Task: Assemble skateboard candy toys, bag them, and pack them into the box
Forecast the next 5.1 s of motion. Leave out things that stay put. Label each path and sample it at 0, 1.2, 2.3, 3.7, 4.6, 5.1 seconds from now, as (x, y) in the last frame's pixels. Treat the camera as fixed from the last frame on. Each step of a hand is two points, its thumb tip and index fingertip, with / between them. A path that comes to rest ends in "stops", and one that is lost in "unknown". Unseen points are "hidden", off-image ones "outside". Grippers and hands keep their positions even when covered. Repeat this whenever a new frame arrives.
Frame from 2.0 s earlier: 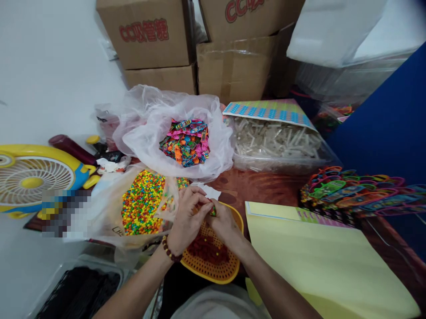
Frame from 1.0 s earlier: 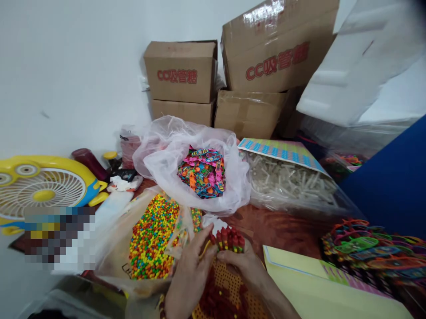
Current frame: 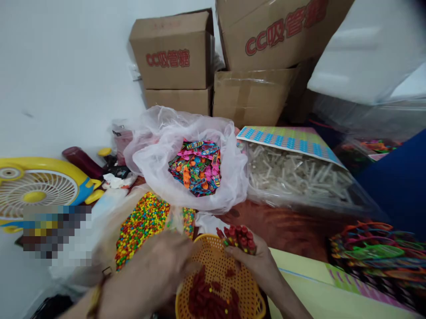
bundle of red-capped candy tubes: (238, 239) (244, 219) (234, 212) (269, 227) (257, 204) (252, 199)
blue toy skateboard: hidden (196, 180) (200, 176) (249, 209) stops
orange toy skateboard: hidden hidden hidden hidden (230, 204) (223, 216)
right hand: (225, 247)/(226, 237) (231, 225)/(231, 219) (220, 216)/(222, 211) (262, 228)/(260, 223) (242, 207)/(238, 201) (237, 206)/(238, 200)

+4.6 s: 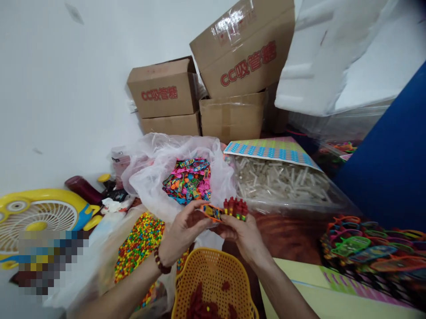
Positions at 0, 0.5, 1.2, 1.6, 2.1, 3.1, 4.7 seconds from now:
bundle of red-capped candy tubes: (235, 209) (233, 206) (224, 227) (224, 228) (228, 232) (285, 246) (251, 235)
orange toy skateboard: (211, 212) (208, 224) (196, 202) (197, 202) (202, 205) (256, 227) (235, 224)
left hand: (210, 218)/(210, 205) (210, 228)/(207, 227) (202, 205)/(195, 207) (205, 205)/(196, 210) (209, 212)/(202, 217) (249, 229)/(251, 224) (197, 180)/(195, 178)
right hand: (221, 213)/(221, 209) (220, 213)/(222, 209) (208, 235)/(214, 237) (210, 235)/(214, 235) (215, 240)/(218, 238) (277, 253)/(278, 250) (243, 239)/(243, 238)

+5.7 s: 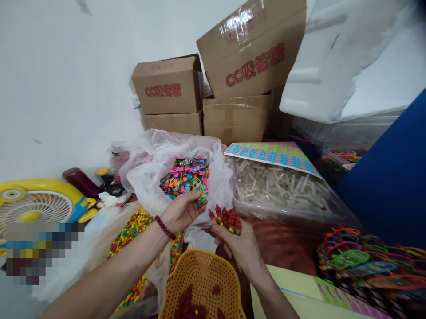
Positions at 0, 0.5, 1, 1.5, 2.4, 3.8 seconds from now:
bundle of red-capped candy tubes: (228, 221) (233, 228) (247, 250) (259, 249) (250, 237) (253, 249)
green toy skateboard: (200, 190) (205, 198) (219, 215) (239, 224) hidden hidden
blue toy skateboard: hidden hidden hidden hidden (195, 183) (227, 208)
left hand: (202, 194)/(202, 193) (213, 205)/(205, 207) (228, 224)/(223, 225) (190, 184)/(189, 185) (200, 187)/(193, 186) (235, 216)/(227, 216)
right hand: (212, 223)/(213, 225) (215, 230)/(218, 234) (231, 252)/(235, 260) (249, 249)/(250, 250) (234, 239)/(238, 240) (235, 250)/(242, 260)

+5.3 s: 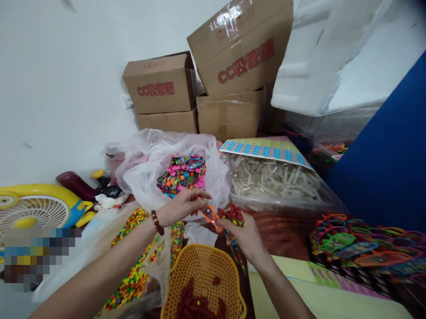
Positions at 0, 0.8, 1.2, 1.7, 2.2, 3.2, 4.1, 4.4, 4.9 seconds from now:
bundle of red-capped candy tubes: (234, 216) (235, 228) (236, 231) (253, 246) (252, 239) (238, 223) (235, 219) (229, 224) (228, 226)
orange toy skateboard: (212, 217) (209, 205) (209, 205) (225, 217) (235, 215) stops
pink toy skateboard: hidden hidden hidden hidden hidden (192, 187) (210, 205) (207, 202) (206, 203)
left hand: (211, 202)/(212, 200) (216, 208)/(213, 208) (220, 211)/(216, 212) (229, 222)/(227, 220) unknown
right hand: (219, 215)/(222, 217) (220, 230)/(221, 231) (220, 232)/(224, 238) (236, 246)/(241, 251) (244, 239)/(246, 241) (223, 224)/(225, 223) (221, 223)/(220, 215) (219, 228)/(217, 228) (215, 227)/(217, 226)

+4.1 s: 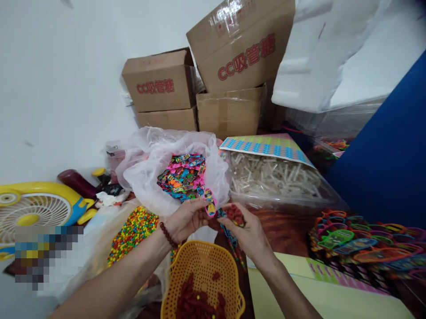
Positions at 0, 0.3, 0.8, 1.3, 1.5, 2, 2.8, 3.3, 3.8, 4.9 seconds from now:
bundle of red-capped candy tubes: (234, 215) (228, 221) (228, 223) (229, 226) (232, 229) (264, 245) (251, 234) (220, 211) (223, 217) (253, 240)
pink toy skateboard: (209, 202) (206, 199) (206, 199) (209, 203) (214, 207) (237, 210) stops
green toy skateboard: hidden hidden hidden hidden hidden hidden hidden (198, 185) (202, 191) (233, 215)
left hand: (213, 203)/(212, 206) (209, 201)/(209, 200) (211, 200)/(205, 202) (216, 206)/(210, 209) (220, 210)/(214, 214) (198, 181)/(195, 179) (190, 182)/(186, 183) (202, 184)/(194, 187) (209, 190)/(197, 196) (183, 175)/(185, 175)
right hand: (221, 219)/(219, 212) (218, 225)/(217, 225) (214, 224)/(216, 223) (216, 229)/(221, 232) (220, 232)/(224, 236) (252, 240)/(256, 243) (241, 233)/(240, 233) (210, 212)/(212, 223) (212, 217)/(215, 229) (245, 238)/(244, 244)

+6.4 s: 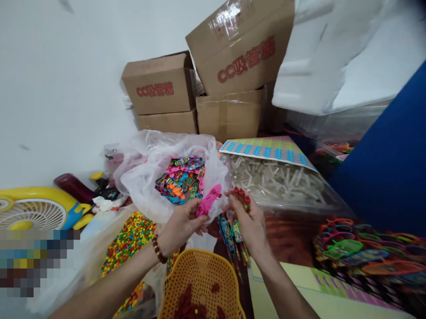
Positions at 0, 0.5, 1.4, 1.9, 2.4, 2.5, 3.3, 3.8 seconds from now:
bundle of red-capped candy tubes: (241, 198) (240, 202) (229, 233) (231, 236) (237, 239) (238, 239) (240, 244) (240, 244)
pink toy skateboard: (208, 201) (219, 225) (202, 204) (205, 210) (212, 212) (213, 214) stops
left hand: (210, 216)/(209, 211) (218, 225)/(224, 227) (210, 207)/(206, 208) (216, 214)/(211, 213) (221, 216)/(217, 216) (224, 218)/(220, 217) (224, 221)/(219, 216) (226, 224)/(221, 220)
right hand: (230, 197)/(226, 193) (230, 201)/(225, 199) (217, 232)/(219, 244) (220, 235)/(224, 251) (226, 239)/(228, 252) (227, 239)/(227, 251) (229, 243)/(228, 253) (228, 242)/(231, 257)

